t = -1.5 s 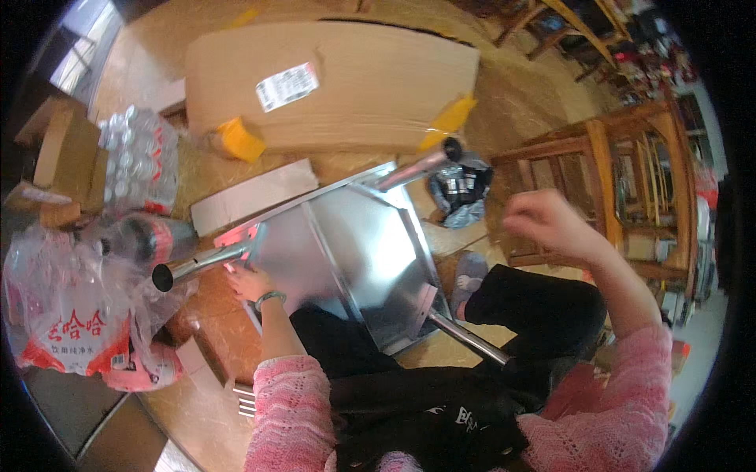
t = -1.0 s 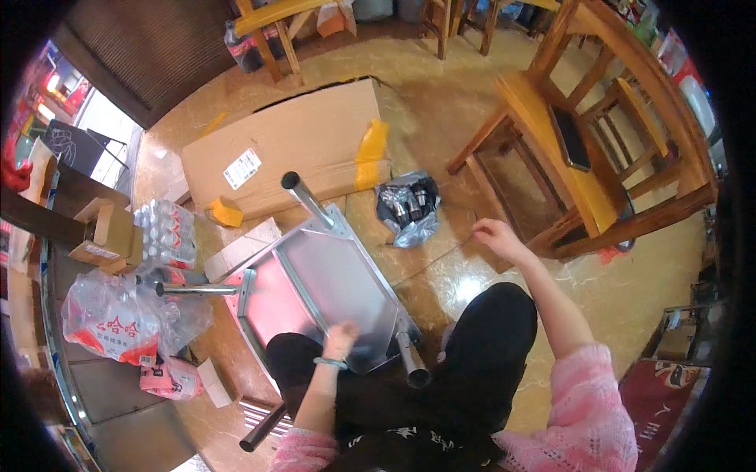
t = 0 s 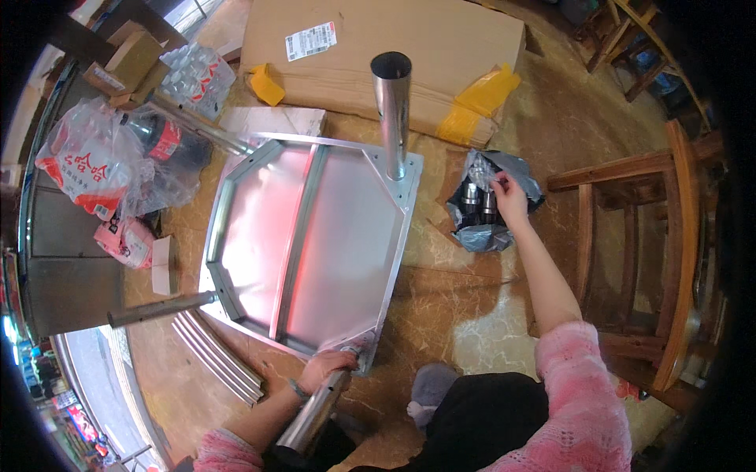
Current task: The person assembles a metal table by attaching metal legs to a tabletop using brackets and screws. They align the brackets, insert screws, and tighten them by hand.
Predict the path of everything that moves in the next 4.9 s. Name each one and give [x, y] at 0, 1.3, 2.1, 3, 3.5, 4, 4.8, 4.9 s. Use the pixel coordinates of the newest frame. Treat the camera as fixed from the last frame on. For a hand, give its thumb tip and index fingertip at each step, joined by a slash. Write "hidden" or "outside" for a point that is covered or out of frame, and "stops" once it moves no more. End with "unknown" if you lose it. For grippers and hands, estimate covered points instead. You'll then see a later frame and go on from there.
clear bag of screws: [484, 177] [434, 279] [451, 300] [462, 284] [449, 298] [460, 270] [451, 278] [451, 278]
left hand: [350, 376]/[353, 364] outside [448, 294]/[448, 281] [456, 268]/[458, 266] [450, 258]/[441, 264] [452, 251]/[444, 244] [448, 122]/[403, 90] [450, 121]/[410, 88]
right hand: [494, 183]/[497, 180] [453, 264]/[453, 260] [461, 290]/[460, 286] [468, 293]/[472, 292] [453, 308]/[461, 312] [495, 247]/[505, 246] [452, 75]/[427, 46] [441, 86]/[406, 58]

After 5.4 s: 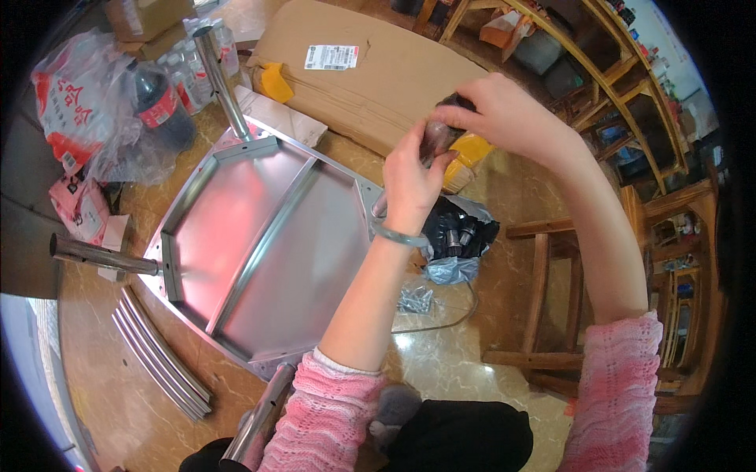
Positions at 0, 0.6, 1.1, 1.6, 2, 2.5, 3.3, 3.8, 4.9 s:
black and silver table foot: [448, 122] [453, 113] [493, 87] [466, 106] [452, 106] [465, 235] hidden hidden hidden
left hand: [449, 155]/[425, 123] [449, 153]/[427, 124] [443, 152]/[419, 122] [443, 152]/[420, 122] [444, 153]/[423, 127] [423, 196]/[407, 176] [391, 299]/[404, 296] [429, 290]/[433, 289] [373, 317]/[362, 294]
right hand: [447, 120]/[448, 102] [456, 138]/[455, 102] [495, 101]/[486, 59] [478, 129]/[456, 90] [468, 120]/[443, 89] [459, 228]/[465, 224] [433, 297]/[433, 298] [437, 302]/[428, 292] [434, 288]/[434, 284]

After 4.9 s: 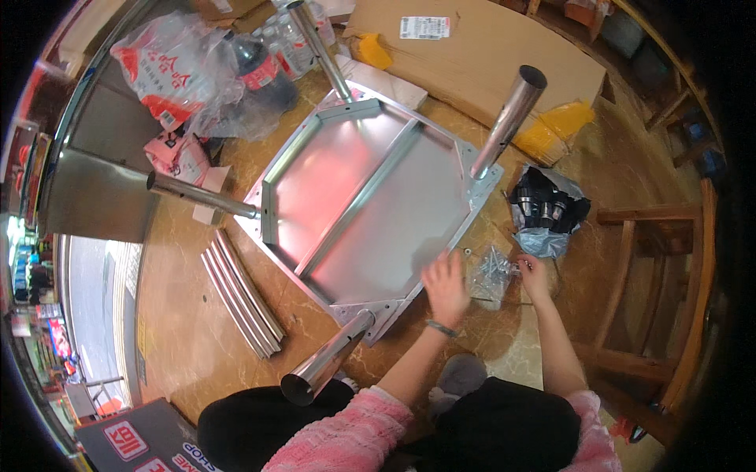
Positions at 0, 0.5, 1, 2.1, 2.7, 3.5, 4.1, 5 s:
metal table with tubular legs: [364, 203] [362, 208] [355, 206] [356, 205] [350, 200] [334, 210] [340, 202] [355, 204]
left hand: [460, 279]/[453, 254] [409, 286]/[410, 274] [423, 252]/[409, 224] [456, 213]/[444, 184] [456, 220]/[428, 194] [461, 224]/[447, 203] [462, 224]/[440, 198] [456, 216]/[448, 189]
right hand: [522, 263]/[522, 259] [513, 254]/[516, 250] [496, 218]/[494, 216] [478, 209]/[476, 204] [525, 185]/[529, 174] [529, 151]/[526, 118] [539, 103]/[542, 109] [474, 199]/[473, 194]

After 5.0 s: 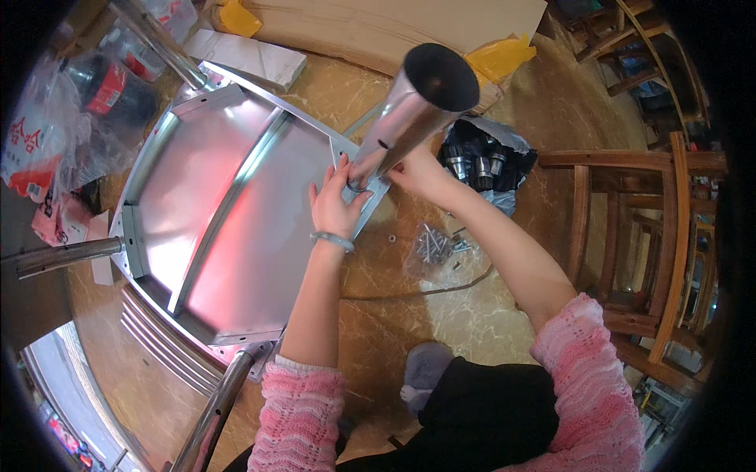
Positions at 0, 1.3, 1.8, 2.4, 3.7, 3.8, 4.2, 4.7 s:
left hand: [368, 196]/[350, 165] [367, 194]/[353, 164] [367, 192]/[352, 163] [367, 192]/[352, 162] [361, 201]/[344, 158] [359, 203]/[342, 158] [368, 208]/[335, 168] [352, 241]/[332, 210]
right hand: [386, 171]/[384, 165] [383, 181]/[384, 172] [385, 180]/[386, 177] [386, 183]/[384, 170] [424, 153]/[428, 142] [419, 151]/[421, 139] [420, 166]/[417, 149] [396, 185]/[379, 173]

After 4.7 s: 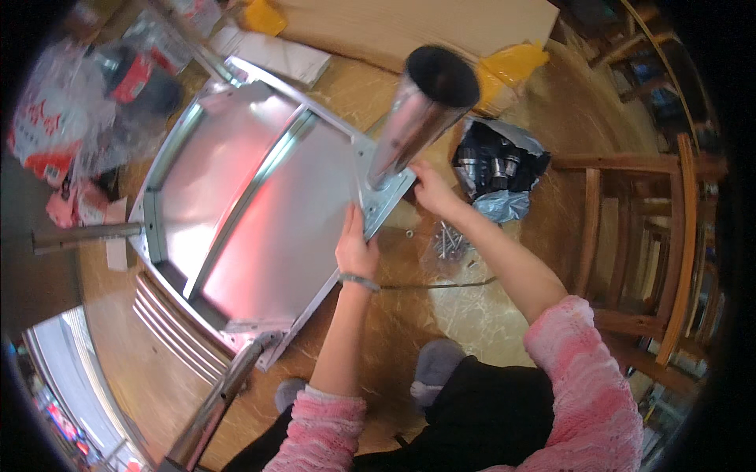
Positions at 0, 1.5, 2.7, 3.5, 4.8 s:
metal table with tubular legs: [260, 206] [250, 229] [248, 232] [251, 251] [239, 239]
left hand: [372, 235]/[354, 204] [346, 286]/[333, 266] [381, 253]/[349, 219] [379, 244]/[355, 214] [398, 225]/[393, 220]
right hand: [415, 184]/[399, 172] [461, 257]/[462, 243] [396, 181]/[398, 176] [413, 227]/[404, 217] [395, 216]/[403, 211]

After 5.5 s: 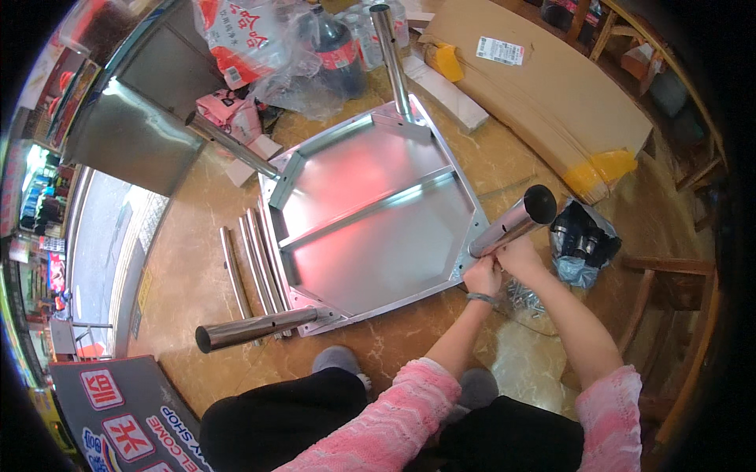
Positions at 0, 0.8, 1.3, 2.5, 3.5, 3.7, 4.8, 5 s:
left hand: [496, 260]/[494, 260] [494, 260]/[493, 254] [494, 258]/[494, 256] [500, 258]/[501, 253] [478, 271]/[477, 263] [471, 274]/[470, 264] [473, 262]/[467, 257] [481, 263]/[480, 258]
right hand: [500, 250]/[502, 245] [496, 255]/[504, 257] [499, 246]/[501, 245] [506, 251]/[509, 250] [531, 260]/[531, 255] [514, 237]/[518, 234] [507, 255]/[509, 254] [510, 255]/[509, 257]

